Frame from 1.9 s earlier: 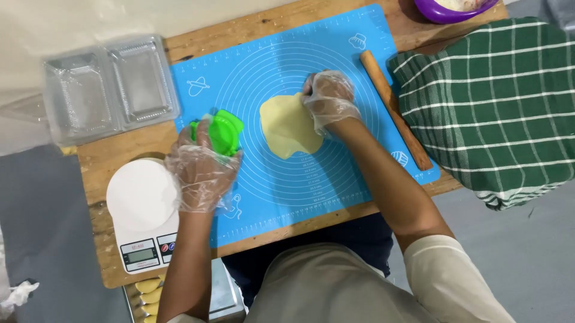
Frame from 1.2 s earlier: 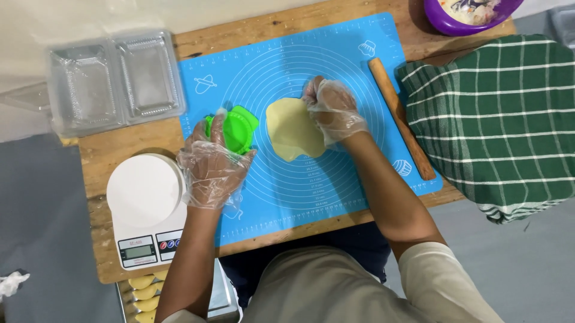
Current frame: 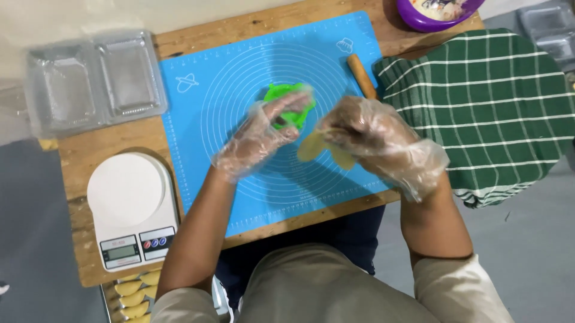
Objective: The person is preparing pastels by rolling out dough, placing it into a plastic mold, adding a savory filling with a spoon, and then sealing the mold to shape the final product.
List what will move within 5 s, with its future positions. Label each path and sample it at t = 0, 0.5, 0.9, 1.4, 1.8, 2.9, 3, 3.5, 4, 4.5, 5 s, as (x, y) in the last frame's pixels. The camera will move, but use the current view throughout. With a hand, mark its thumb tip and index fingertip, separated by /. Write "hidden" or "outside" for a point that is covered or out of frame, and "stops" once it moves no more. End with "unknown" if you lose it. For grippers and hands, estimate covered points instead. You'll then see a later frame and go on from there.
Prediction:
green plastic pastel mold: (288, 104) (283, 105) (283, 105) (283, 105) (283, 105) (283, 105) (283, 105) (283, 101) (284, 100) (284, 93) (278, 106)
flat round dough sheet: (325, 146) (293, 110) (292, 118) (288, 109) (286, 108) (284, 105) (284, 106) (284, 101) (285, 101) (284, 92) (280, 108)
left hand: (307, 135)/(314, 91) (271, 107)/(269, 101) (269, 116)/(269, 116) (269, 93)/(267, 97) (266, 91)/(265, 87) (275, 105)/(265, 76) (276, 113)/(261, 70) (280, 125)/(258, 75) (280, 125)/(260, 73) (282, 115)/(252, 64) (261, 89)/(255, 80)
right hand: (330, 120)/(326, 112) (305, 93)/(301, 89) (298, 95)/(298, 96) (294, 77)/(291, 79) (292, 81)/(291, 78) (314, 101)/(314, 86) (312, 97)/(313, 85) (308, 100)/(309, 86) (311, 85)/(307, 84) (312, 75)/(308, 67) (302, 79)/(294, 68)

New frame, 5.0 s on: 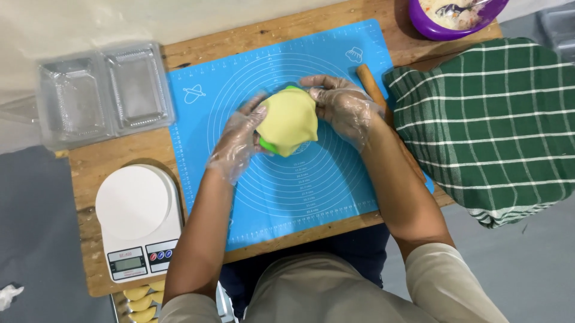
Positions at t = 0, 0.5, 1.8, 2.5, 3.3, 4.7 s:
green plastic pastel mold: (285, 120) (282, 106) (258, 95) (261, 99) stops
flat round dough sheet: (287, 121) (282, 104) (258, 94) (260, 97) (257, 100) (262, 100)
left hand: (267, 104)/(261, 93) (269, 94)/(262, 91) (230, 88)/(253, 83) (219, 98)/(251, 85) (217, 96)/(250, 85) (218, 84)/(259, 88)
right hand: (309, 92)/(301, 80) (298, 106)/(298, 77) (257, 149)/(257, 110) (279, 131)/(266, 116) (267, 131)/(252, 115) (259, 148)/(260, 113)

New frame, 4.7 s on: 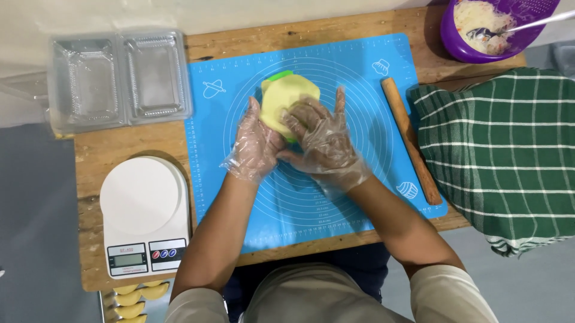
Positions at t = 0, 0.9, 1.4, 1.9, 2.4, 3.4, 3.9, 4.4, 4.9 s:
left hand: (250, 84)/(289, 92) (256, 90)/(292, 94) (264, 103)/(290, 105) (251, 84)/(291, 86) (244, 97)/(280, 98) (265, 103)/(272, 98) (248, 94)/(279, 99) (267, 101)/(292, 103) (257, 92)/(283, 94)
right hand: (278, 153)/(283, 117) (271, 149)/(284, 113) (275, 145)/(282, 112) (268, 151)/(282, 111) (272, 150)/(277, 118) (295, 134)/(277, 128) (292, 139)/(285, 126) (279, 142)/(281, 111) (280, 148)/(281, 111)

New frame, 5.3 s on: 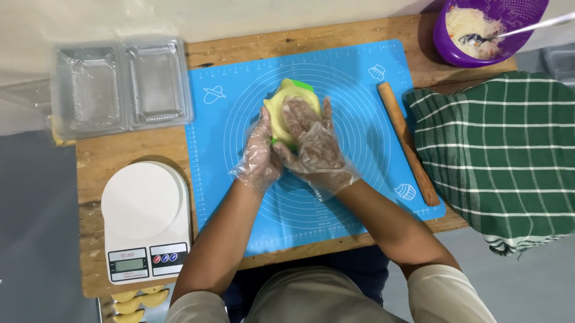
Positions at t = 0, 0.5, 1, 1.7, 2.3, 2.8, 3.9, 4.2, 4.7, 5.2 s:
green plastic pastel mold: (291, 113) (289, 115) (286, 113) (277, 108) (290, 111) (288, 112) (284, 107) (275, 112) (281, 113) (284, 113)
flat round dough sheet: (291, 112) (290, 115) (286, 113) (279, 108) (292, 111) (288, 110) (286, 108) (277, 111) (280, 110) (287, 109)
left hand: (268, 98)/(288, 103) (258, 92)/(284, 100) (256, 98)/(282, 102) (260, 105)/(269, 100) (257, 106)/(274, 86) (248, 93)/(283, 87) (250, 107)/(284, 103) (247, 103)/(280, 97) (249, 96)/(282, 91) (259, 102)/(283, 96)
right hand: (276, 144)/(283, 107) (270, 156)/(273, 118) (275, 150)/(272, 121) (278, 144)/(279, 122) (268, 146)/(280, 115) (281, 140)/(273, 120) (278, 146)/(280, 122) (283, 151)/(271, 126) (281, 144)/(281, 126) (272, 144)/(279, 116)

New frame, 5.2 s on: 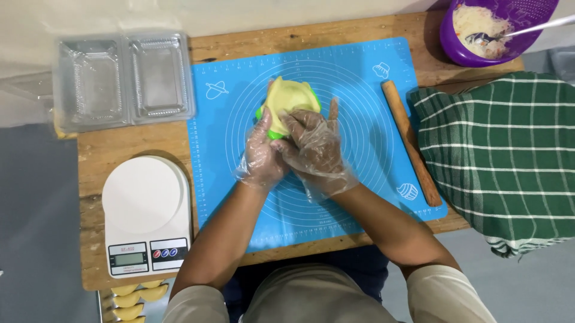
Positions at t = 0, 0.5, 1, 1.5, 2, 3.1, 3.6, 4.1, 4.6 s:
green plastic pastel mold: (287, 110) (294, 111) (287, 109) (292, 105) (293, 106) (284, 105) (280, 111) (290, 108) (287, 88)
flat round dough sheet: (290, 106) (295, 107) (287, 107) (290, 104) (292, 106) (284, 105) (278, 110) (290, 106) (286, 86)
metal spoon: (515, 32) (515, 32) (515, 32) (515, 32) (515, 32) (515, 32) (515, 32) (545, 25) (494, 45)
left hand: (263, 98)/(286, 93) (259, 95)/(295, 83) (258, 90)/(287, 93) (258, 94)/(288, 92) (262, 92)/(286, 85) (257, 95)/(282, 83) (249, 96)/(274, 84) (264, 101)/(275, 73) (264, 83)/(269, 51)
right hand: (275, 141)/(283, 113) (274, 140)/(288, 113) (275, 150)/(279, 114) (270, 149)/(279, 106) (280, 141)/(279, 111) (281, 145)/(278, 118) (301, 107)/(303, 64) (473, 54)/(486, 53) (500, 29)/(487, 26)

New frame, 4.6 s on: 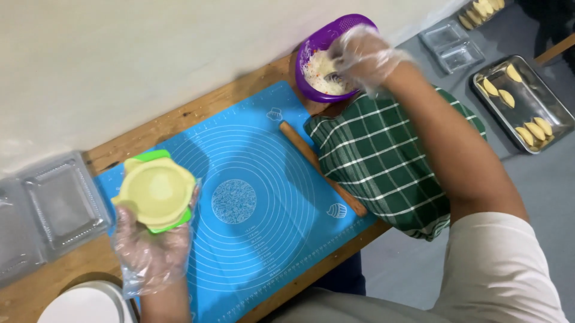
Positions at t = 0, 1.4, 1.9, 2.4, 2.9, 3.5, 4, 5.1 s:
green plastic pastel mold: (159, 192) (219, 149) (261, 121) (279, 105) (289, 90) (312, 75) (317, 77) (311, 77)
flat round dough sheet: (157, 191) (218, 148) (261, 119) (279, 103) (289, 88) (312, 71) (315, 75) (308, 76)
metal spoon: (346, 68) (367, 44) (364, 48) (357, 55) (370, 33) outside (359, 41) (353, 69)
left hand: (122, 208)/(133, 164) (185, 144)/(203, 120) (233, 109)/(251, 93) (253, 91)/(272, 82) (264, 75)/(278, 73) (289, 57)/(301, 56) (293, 57)/(311, 50) (282, 68)/(307, 55)
right hand: (336, 62)/(328, 61) (327, 56)/(352, 48) (320, 57)/(355, 66) (308, 84)/(335, 57) (344, 47)/(361, 43) (367, 7)/(388, 10) (339, 55)/(355, 65) (326, 73)/(342, 78)

